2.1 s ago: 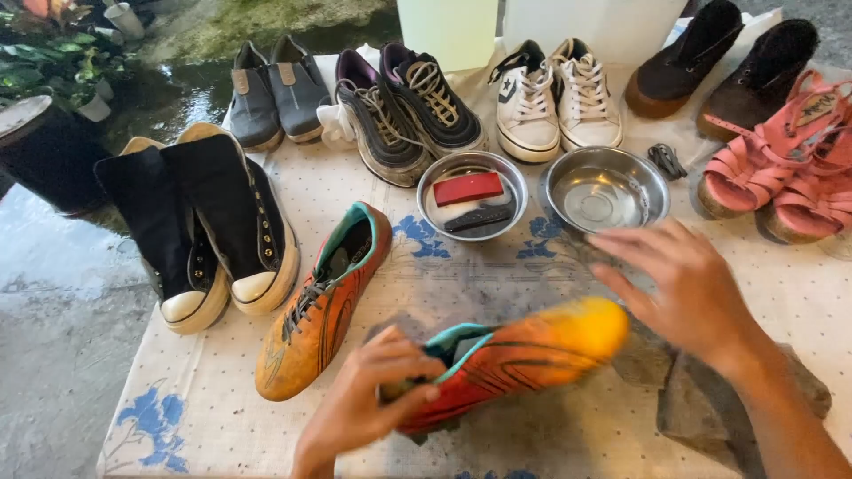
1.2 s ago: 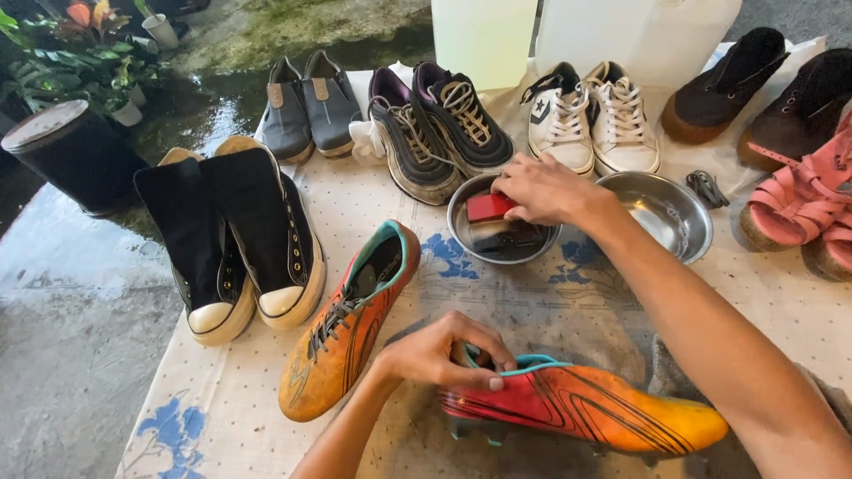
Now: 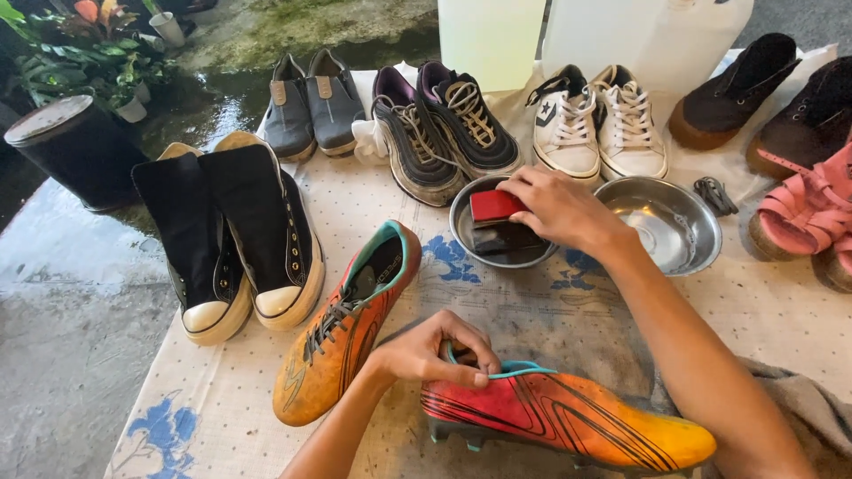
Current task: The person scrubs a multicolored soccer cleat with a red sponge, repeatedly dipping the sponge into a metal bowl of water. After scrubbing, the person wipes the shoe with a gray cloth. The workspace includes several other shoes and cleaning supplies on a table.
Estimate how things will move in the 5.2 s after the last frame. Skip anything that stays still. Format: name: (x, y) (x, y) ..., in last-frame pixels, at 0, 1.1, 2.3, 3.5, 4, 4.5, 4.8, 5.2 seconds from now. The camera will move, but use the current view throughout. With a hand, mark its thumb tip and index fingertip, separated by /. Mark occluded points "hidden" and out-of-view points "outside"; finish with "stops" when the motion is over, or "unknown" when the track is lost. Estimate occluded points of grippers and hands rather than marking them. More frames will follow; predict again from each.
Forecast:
unlaced red, orange and yellow soccer cleat: (559, 416) (558, 416) (557, 395) stops
red scrub brush: (498, 205) (498, 207) (517, 171) (513, 187) (505, 227) (501, 213) (504, 226) (501, 210)
right hand: (512, 221)/(504, 193) (518, 220)/(505, 200) (533, 200)/(526, 163) (520, 207)/(509, 166) (507, 245)/(496, 220) (503, 231)/(494, 204) (505, 240)/(493, 215) (503, 228)/(497, 199)

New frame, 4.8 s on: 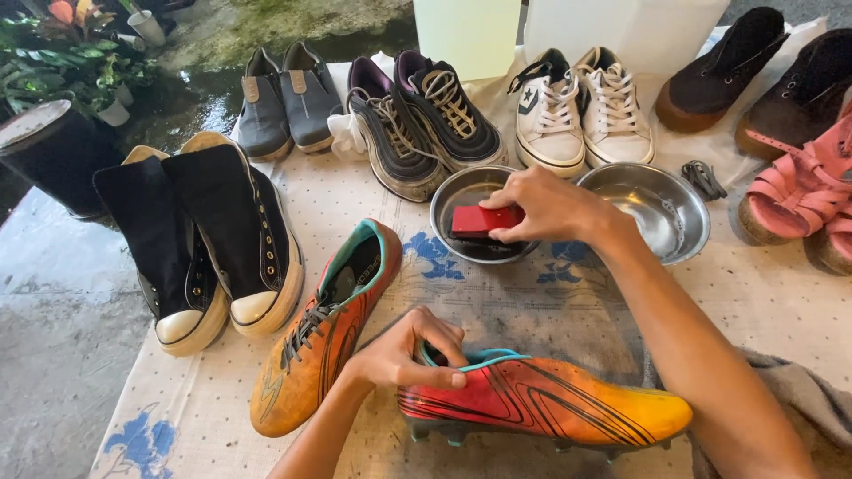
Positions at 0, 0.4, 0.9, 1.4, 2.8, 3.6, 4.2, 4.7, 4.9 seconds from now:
red scrub brush: (485, 220) (480, 203) (486, 217) (488, 216) (488, 211) (481, 216) (512, 139) (496, 139) (499, 152)
right hand: (486, 234)/(473, 209) (483, 222)/(476, 191) (490, 235)/(482, 212) (495, 232)/(476, 205) (491, 230)/(476, 206) (484, 235)/(472, 207) (515, 167)/(524, 99) (498, 176)/(508, 115) (505, 178)/(507, 128)

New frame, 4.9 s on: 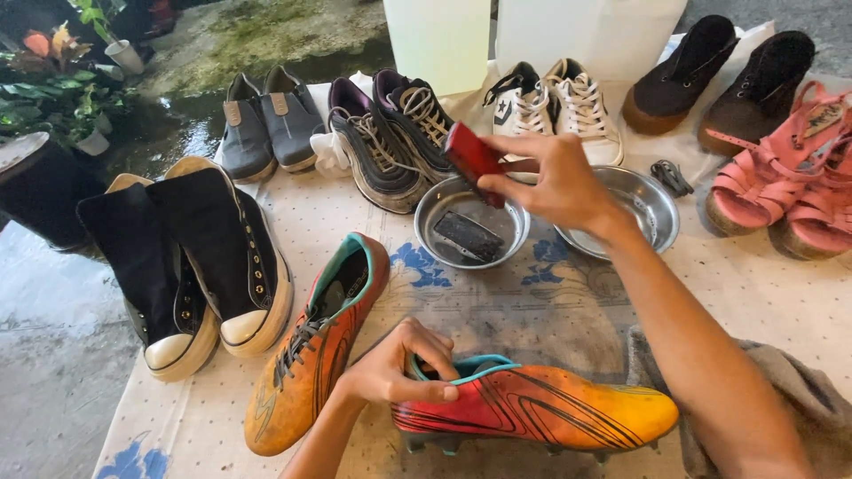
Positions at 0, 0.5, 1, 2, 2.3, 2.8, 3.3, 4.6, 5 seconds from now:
unlaced red, orange and yellow soccer cleat: (528, 406) (527, 406) (526, 408) (520, 411) (520, 410) (523, 408) (527, 405) (527, 384) (527, 384)
red scrub brush: (474, 162) (454, 182) (470, 165) (605, 206) (602, 209) (613, 178) (654, 146) (631, 160) (642, 151)
right hand: (481, 186)/(479, 140) (461, 202)/(455, 161) (473, 186)/(474, 145) (613, 225)/(630, 227) (613, 222)/(627, 227) (616, 204)/(620, 136) (654, 172)/(683, 118) (630, 186)/(644, 142) (639, 177)/(656, 132)

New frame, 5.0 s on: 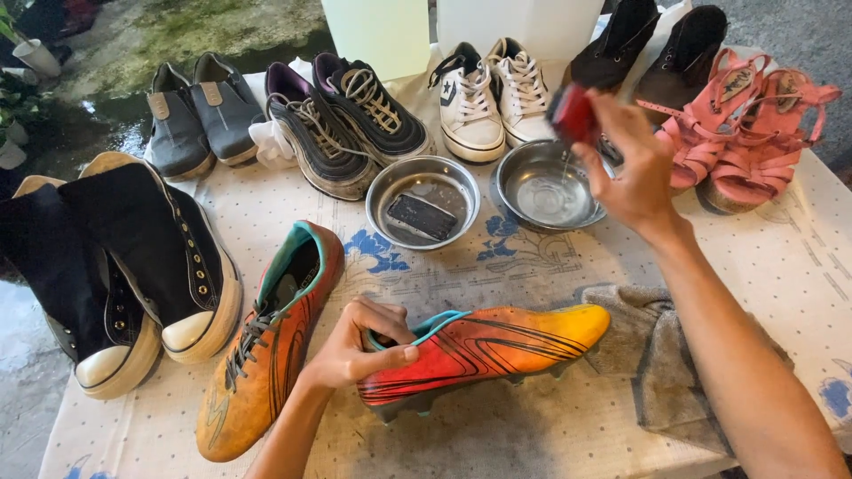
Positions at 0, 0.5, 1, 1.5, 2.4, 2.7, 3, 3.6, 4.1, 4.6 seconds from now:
unlaced red, orange and yellow soccer cleat: (483, 351) (482, 352) (483, 350) (484, 361) (481, 365) (490, 368) (474, 356) (468, 371) (477, 374) (476, 371)
red scrub brush: (575, 117) (561, 133) (553, 148) (558, 138) (549, 153) (551, 159) (550, 155) (552, 158) (550, 159) (544, 164)
left hand: (426, 354)/(414, 362) (423, 350)/(416, 362) (428, 352)/(416, 365) (436, 377)/(428, 380) (431, 376)/(400, 394) (437, 392)/(425, 392) (434, 434)/(423, 430) (473, 374)/(460, 331) (495, 380)/(503, 322) (498, 377)/(499, 340)
right hand: (574, 142)/(585, 97) (562, 155)/(558, 99) (558, 166)/(553, 132) (568, 161)/(555, 121) (561, 167)/(549, 133) (575, 168)/(551, 128) (572, 175)/(553, 132) (579, 172)/(554, 133) (570, 173)/(551, 143) (565, 174)/(544, 145)

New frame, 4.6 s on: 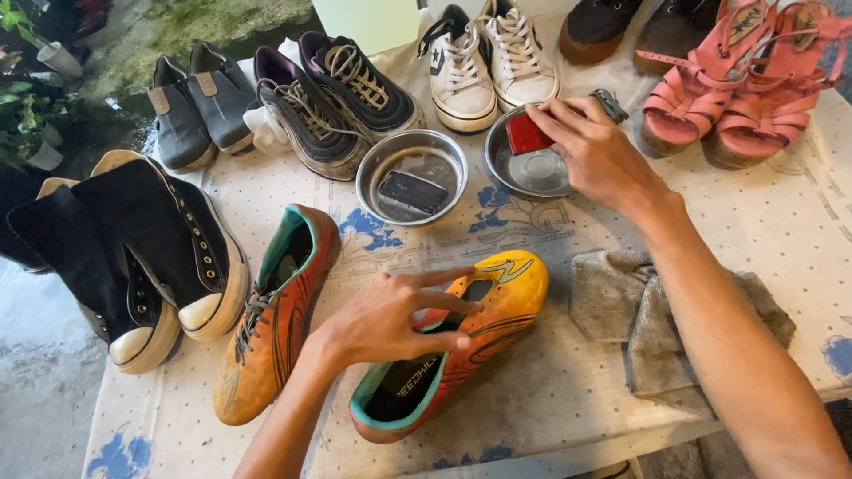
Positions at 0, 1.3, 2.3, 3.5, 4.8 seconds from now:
unlaced red, orange and yellow soccer cleat: (453, 343) (442, 352) (419, 361) (432, 359) (436, 355)
red scrub brush: (531, 132) (548, 124) (507, 311) (492, 317) (469, 356)
left hand: (474, 348)/(480, 313) (471, 320)/(456, 328) (446, 346)/(458, 344) (416, 258)/(487, 260) (414, 261)/(492, 268)
right hand: (554, 140)/(530, 112) (566, 145)/(542, 99) (496, 366)/(489, 300) (490, 352)/(481, 292) (462, 401)/(453, 342)

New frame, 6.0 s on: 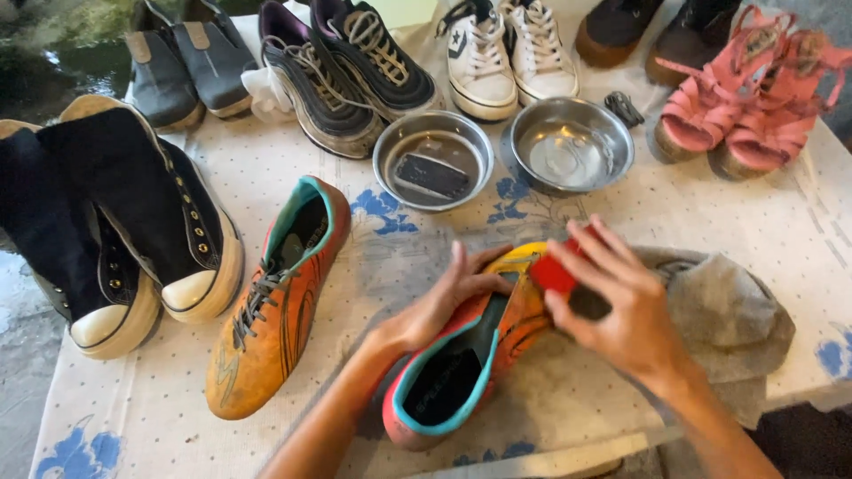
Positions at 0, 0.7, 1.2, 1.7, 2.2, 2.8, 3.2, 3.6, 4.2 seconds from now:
red scrub brush: (562, 262) (559, 255) (551, 257) (550, 272) (548, 268) (539, 249) (567, 248) (571, 292) (585, 277)
left hand: (460, 245)/(525, 301) (493, 293)/(509, 246) (491, 290)/(509, 247) (493, 289)/(510, 248) (492, 289)/(509, 249) (494, 301)/(506, 246) stops
right hand: (545, 300)/(552, 245) (541, 297)/(537, 241) (540, 300)/(531, 239) (530, 316)/(525, 259) (529, 310)/(530, 252) (524, 287)/(518, 245) (557, 279)/(555, 239) (563, 330)/(558, 280) (564, 317)/(578, 262)

